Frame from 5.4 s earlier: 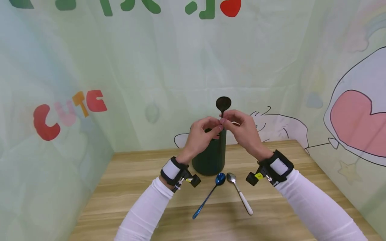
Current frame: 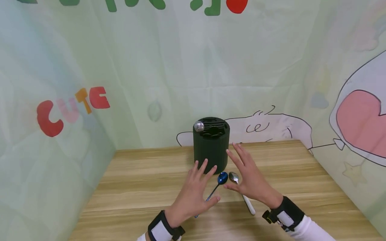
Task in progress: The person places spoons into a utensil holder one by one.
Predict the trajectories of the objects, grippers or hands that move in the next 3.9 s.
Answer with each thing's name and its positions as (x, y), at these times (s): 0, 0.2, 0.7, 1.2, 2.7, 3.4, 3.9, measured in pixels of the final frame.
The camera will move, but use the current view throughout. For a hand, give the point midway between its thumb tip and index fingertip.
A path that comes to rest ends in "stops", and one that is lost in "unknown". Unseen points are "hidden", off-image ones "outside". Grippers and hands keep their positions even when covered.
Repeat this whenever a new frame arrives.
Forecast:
blue metallic spoon: (212, 193) (212, 193) (212, 193) (212, 191) (213, 203) (211, 201) (212, 194)
left hand: (210, 180) (209, 188) (205, 194) (203, 201) (199, 208) (198, 207) (199, 203)
right hand: (219, 169) (214, 178) (205, 188) (206, 194) (210, 198) (209, 195) (206, 191)

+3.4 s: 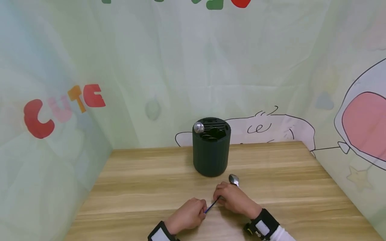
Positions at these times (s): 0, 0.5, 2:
blue metallic spoon: (211, 206) (212, 199) (216, 189)
left hand: (197, 212) (198, 208) (207, 200)
right hand: (208, 199) (206, 195) (209, 179)

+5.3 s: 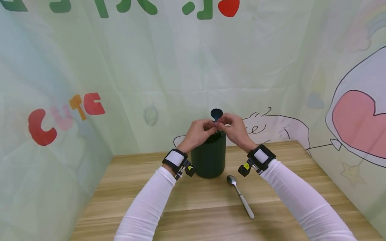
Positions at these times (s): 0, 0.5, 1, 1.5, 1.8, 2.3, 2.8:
left hand: (210, 128) (207, 128) (208, 128) (207, 132) stops
right hand: (209, 123) (210, 129) (209, 129) (208, 135) (209, 136) (209, 138) (211, 134)

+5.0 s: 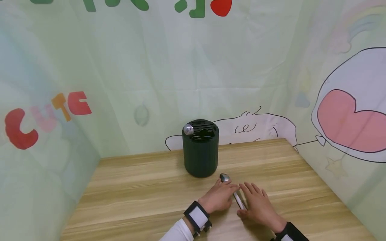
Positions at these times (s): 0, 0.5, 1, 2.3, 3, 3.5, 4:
white-handled steel spoon: (234, 192) (230, 200) (227, 205) (223, 178) (215, 181) (217, 180) (210, 151)
left hand: (228, 192) (224, 201) (221, 204) (197, 166) (208, 175) (208, 176) (202, 148)
right hand: (231, 196) (234, 201) (232, 207) (220, 192) (212, 193) (209, 172) (204, 146)

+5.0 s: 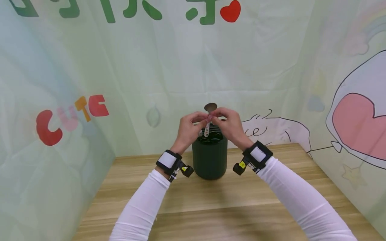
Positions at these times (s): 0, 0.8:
white-handled steel spoon: (209, 120) (207, 129)
left hand: (202, 118) (201, 129)
right hand: (203, 116) (201, 127)

